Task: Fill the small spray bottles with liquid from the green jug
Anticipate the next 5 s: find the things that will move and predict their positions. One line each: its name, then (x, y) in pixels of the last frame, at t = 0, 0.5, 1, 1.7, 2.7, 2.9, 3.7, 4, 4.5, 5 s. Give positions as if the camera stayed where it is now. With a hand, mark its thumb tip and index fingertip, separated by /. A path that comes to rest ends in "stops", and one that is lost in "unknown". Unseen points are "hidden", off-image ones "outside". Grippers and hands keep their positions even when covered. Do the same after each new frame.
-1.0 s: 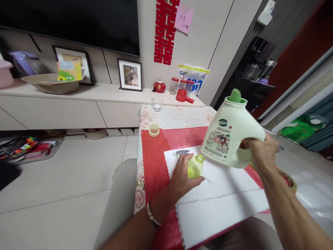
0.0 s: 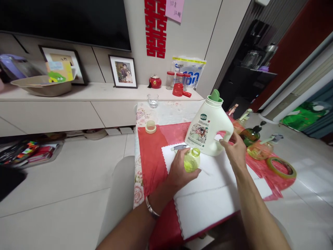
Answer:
small yellow spray bottle: (192, 161) (184, 154) (178, 153) (190, 159) (194, 163) (193, 163) (198, 170) (196, 169) stops
gray trigger spray head with tube: (180, 147) (184, 149) (189, 152) (229, 133) (218, 117) (212, 123) (206, 132) (200, 138) (202, 144) (199, 144)
left hand: (197, 169)/(190, 150) (193, 162)/(182, 146) (187, 157)/(176, 145) (200, 169)/(189, 150) (204, 176)/(194, 151) (203, 176)/(193, 151) (206, 144)/(201, 136) (201, 150)/(195, 142) (199, 156)/(195, 147) (198, 157)/(194, 149)
right hand: (220, 139)/(227, 133) (195, 162)/(197, 160) (196, 169)/(200, 166) (226, 161)/(229, 162) (202, 145)/(205, 148) (201, 149)/(203, 152) (203, 152)/(201, 157) (202, 153)/(200, 152) (203, 154)/(200, 153) (201, 154)/(196, 149)

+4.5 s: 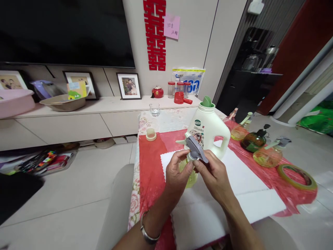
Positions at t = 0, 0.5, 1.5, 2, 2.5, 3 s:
left hand: (192, 162)/(189, 152) (191, 163)/(188, 154) (189, 163)/(189, 157) (188, 162)/(188, 156) (185, 161)/(188, 158) (197, 166)/(188, 156)
right hand: (195, 159)/(193, 159) (194, 160)/(190, 154) (194, 162)/(189, 157) (193, 163)/(189, 157) (192, 164)/(190, 158) (190, 165)/(196, 162)

